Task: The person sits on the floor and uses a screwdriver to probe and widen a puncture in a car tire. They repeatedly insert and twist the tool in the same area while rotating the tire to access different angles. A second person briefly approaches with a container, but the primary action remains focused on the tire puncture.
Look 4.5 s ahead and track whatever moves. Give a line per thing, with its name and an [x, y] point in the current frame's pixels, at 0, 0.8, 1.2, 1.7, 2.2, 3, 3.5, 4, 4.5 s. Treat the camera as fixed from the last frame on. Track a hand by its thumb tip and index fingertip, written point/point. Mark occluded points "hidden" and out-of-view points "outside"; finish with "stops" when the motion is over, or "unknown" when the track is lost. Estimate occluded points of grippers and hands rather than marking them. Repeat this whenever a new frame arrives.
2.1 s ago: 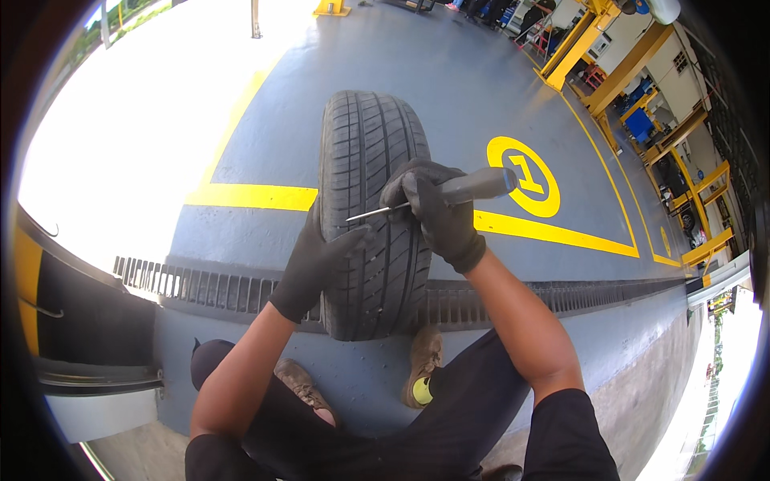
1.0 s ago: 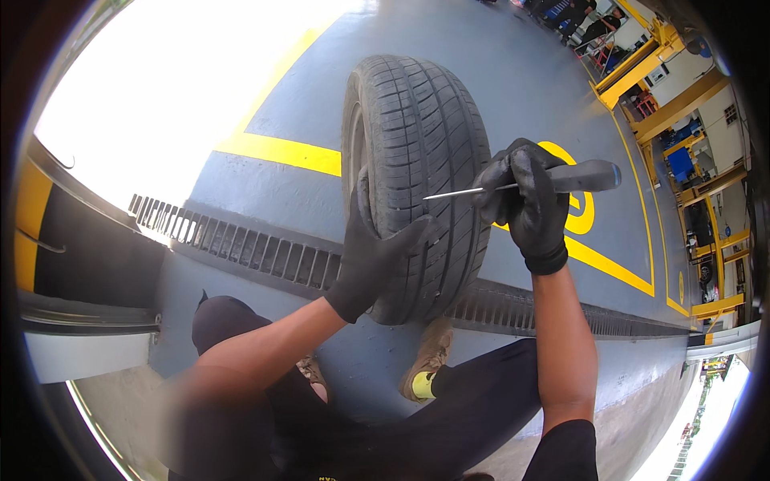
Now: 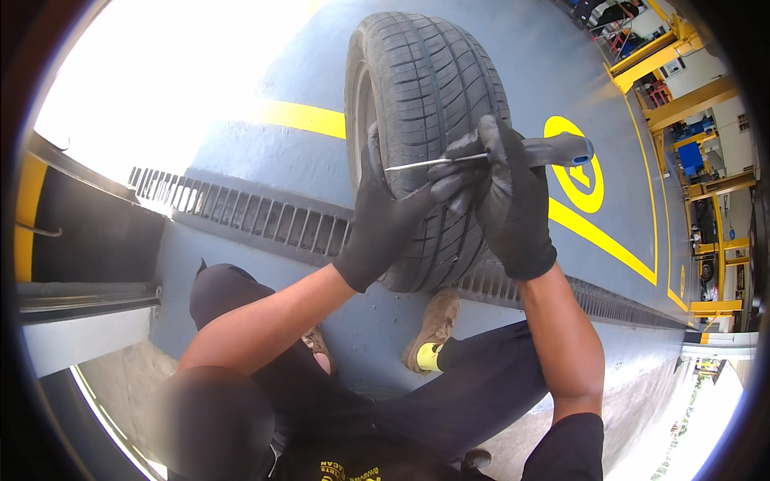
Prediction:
screwdriver with black and blue handle: [496, 155] [542, 189] [532, 137] [536, 156] [535, 163] [516, 165] [543, 148] [537, 154] [522, 139]
left hand: [451, 183]/[402, 126] [455, 183]/[401, 132] [451, 177]/[402, 129] [461, 177]/[414, 129] [459, 175]/[419, 129] [453, 172]/[407, 127] [463, 174]/[420, 130] [462, 172]/[419, 131] [456, 169]/[413, 124]
right hand: [510, 115]/[473, 143] [516, 174]/[506, 150] [535, 105]/[500, 130] [531, 121]/[501, 135] [521, 138]/[496, 139] [523, 128]/[478, 141] [548, 122]/[512, 119] [525, 136]/[504, 124] [506, 126]/[483, 125]

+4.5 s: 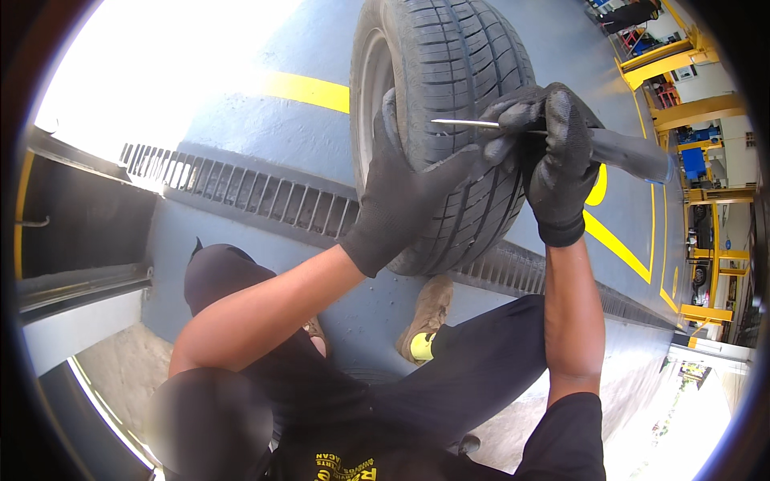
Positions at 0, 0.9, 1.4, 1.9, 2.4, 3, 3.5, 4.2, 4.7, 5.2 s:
black car tire: [443, 130] [458, 129] [453, 131] [455, 125] [454, 130] [453, 129] [452, 128] [455, 128] [480, 135] [466, 133]
screwdriver with black and blue handle: [557, 135] [591, 133] [562, 123] [594, 128] [575, 110] [567, 108] [553, 114] [596, 96] [598, 107] [501, 66]
left hand: [477, 157]/[429, 104] [477, 160]/[424, 109] [460, 165]/[411, 114] [449, 162]/[414, 114] [430, 158]/[405, 116] [436, 164]/[408, 117] [427, 149]/[385, 94] [191, 5]/outside [336, 31]/[361, 26] [454, 109]/[451, 59]
right hand: [542, 119]/[514, 113] [573, 108]/[556, 94] [564, 96]/[534, 111] [593, 83]/[559, 97] [565, 69]/[540, 98] [558, 71]/[538, 98] [539, 74]/[523, 109] [625, 93]/[590, 40] [583, 76]/[587, 50] [472, 91]/[477, 67]

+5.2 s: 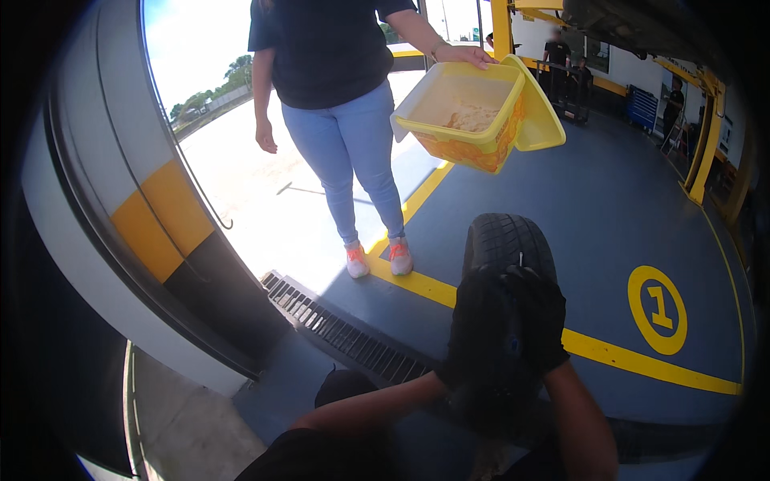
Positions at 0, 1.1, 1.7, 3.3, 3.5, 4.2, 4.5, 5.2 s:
screwdriver with black and blue handle: [521, 274] [436, 296] [451, 319] [441, 315] [440, 312] [445, 316] [452, 318] [434, 313]
left hand: [502, 305]/[495, 275] [387, 229]/[412, 268] [386, 280]/[433, 310] [368, 279]/[431, 303] [368, 278]/[434, 281] [388, 287]/[434, 299] [395, 292]/[432, 322] [435, 322]/[465, 321]
right hand: [506, 293]/[507, 279] [530, 285]/[544, 265] [530, 287]/[546, 262] [525, 292]/[540, 265] [523, 293]/[539, 266] [524, 295]/[542, 266] [525, 293]/[542, 265] [528, 289]/[542, 265]

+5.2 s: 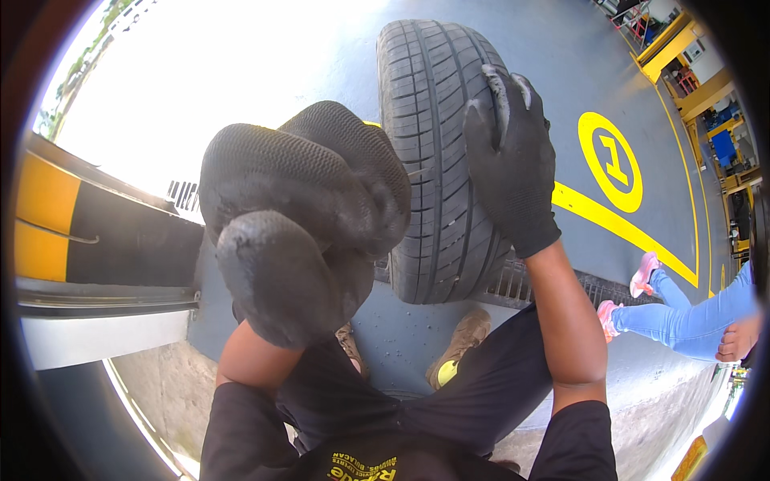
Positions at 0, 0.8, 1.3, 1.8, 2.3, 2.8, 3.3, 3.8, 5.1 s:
black car tire: [448, 160] [416, 163] [446, 165] [470, 55] [427, 166] [452, 173] [453, 190] [434, 183] [449, 176]
screwdriver with black and blue handle: [275, 170] [237, 168] [344, 171] [488, 190] [565, 163] [449, 154] [456, 160] [460, 164] [429, 172]
left hand: [245, 208]/[349, 176] [107, 140]/[173, 146] [198, 184]/[349, 161] [439, 224]/[492, 164] [595, 207]/[575, 161] [350, 8]/[503, 84] [408, 104]/[563, 141] [505, 11]/[526, 64] [302, 45]/[492, 127]
right hand: [479, 110]/[498, 75] [433, 116]/[458, 73] [467, 116]/[492, 77] [457, 120]/[485, 89] [429, 144]/[464, 106] [463, 116]/[499, 73] [456, 123]/[489, 79] [437, 151]/[470, 93] [471, 113]/[485, 76]

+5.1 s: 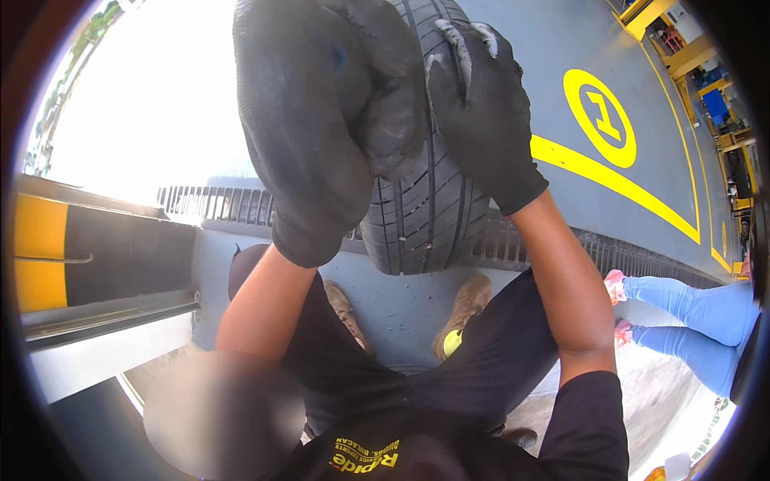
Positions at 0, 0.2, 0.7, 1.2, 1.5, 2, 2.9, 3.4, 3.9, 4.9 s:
black car tire: [423, 132] [431, 131] [428, 119] [432, 131] [441, 130] [433, 128] [422, 136] [438, 141] [432, 140] [428, 138]
screwdriver with black and blue handle: [361, 102] [367, 101] [364, 92] [439, 86] [575, 79] [566, 92] [534, 103] [577, 124] [591, 134] [540, 120]
left hand: [207, 8]/[434, 47] outside/[451, 42] [265, 20]/[328, 20] [416, 73]/[425, 56] [430, 81]/[439, 48] [409, 70]/[418, 44] [398, 59]/[407, 35] [388, 56]/[408, 35] [385, 56]/[395, 32] [385, 63]/[389, 67]
right hand: [439, 64]/[450, 25] [444, 63]/[455, 27] [475, 50]/[459, 46] [427, 104]/[434, 93] [586, 42]/[546, 41] [600, 22]/[582, 71] [569, 48]/[545, 86] [612, 68]/[596, 110] [640, 82]/[606, 114] [580, 80]/[553, 97]

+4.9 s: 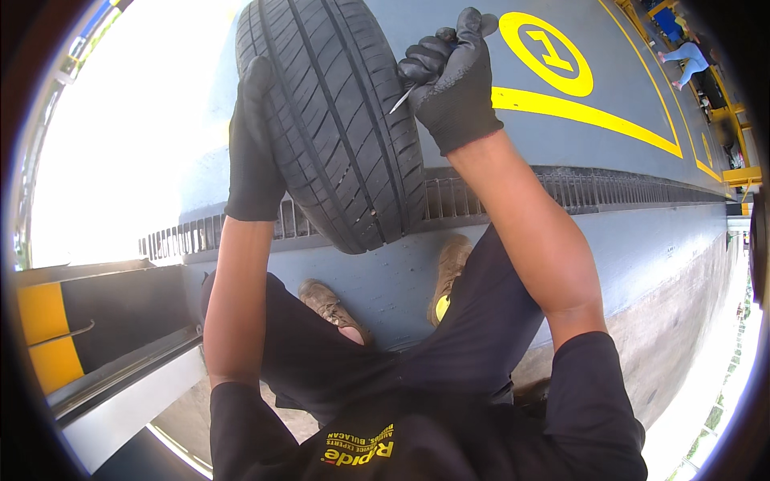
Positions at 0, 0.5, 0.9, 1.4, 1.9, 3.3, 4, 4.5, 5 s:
screwdriver with black and blue handle: [443, 63] [497, 61] [477, 48] [510, 117] [493, 150] [512, 120] [502, 143] [484, 109] [486, 156]
left hand: [261, 68]/[283, 66] [256, 54]/[271, 61] [265, 88]/[257, 54] [265, 77]/[285, 60] [254, 78]/[275, 76] [263, 81]/[286, 71] [271, 85]/[291, 70] [272, 86]/[295, 70] [271, 90]/[288, 64]
right hand: [473, 9]/[448, 35] [505, 17]/[493, 52] [450, 31]/[443, 60] [442, 108]/[436, 113] [422, 129]/[413, 123] [435, 114]/[431, 119] [424, 131]/[424, 129] [432, 121]/[421, 121] [408, 138]/[403, 129]

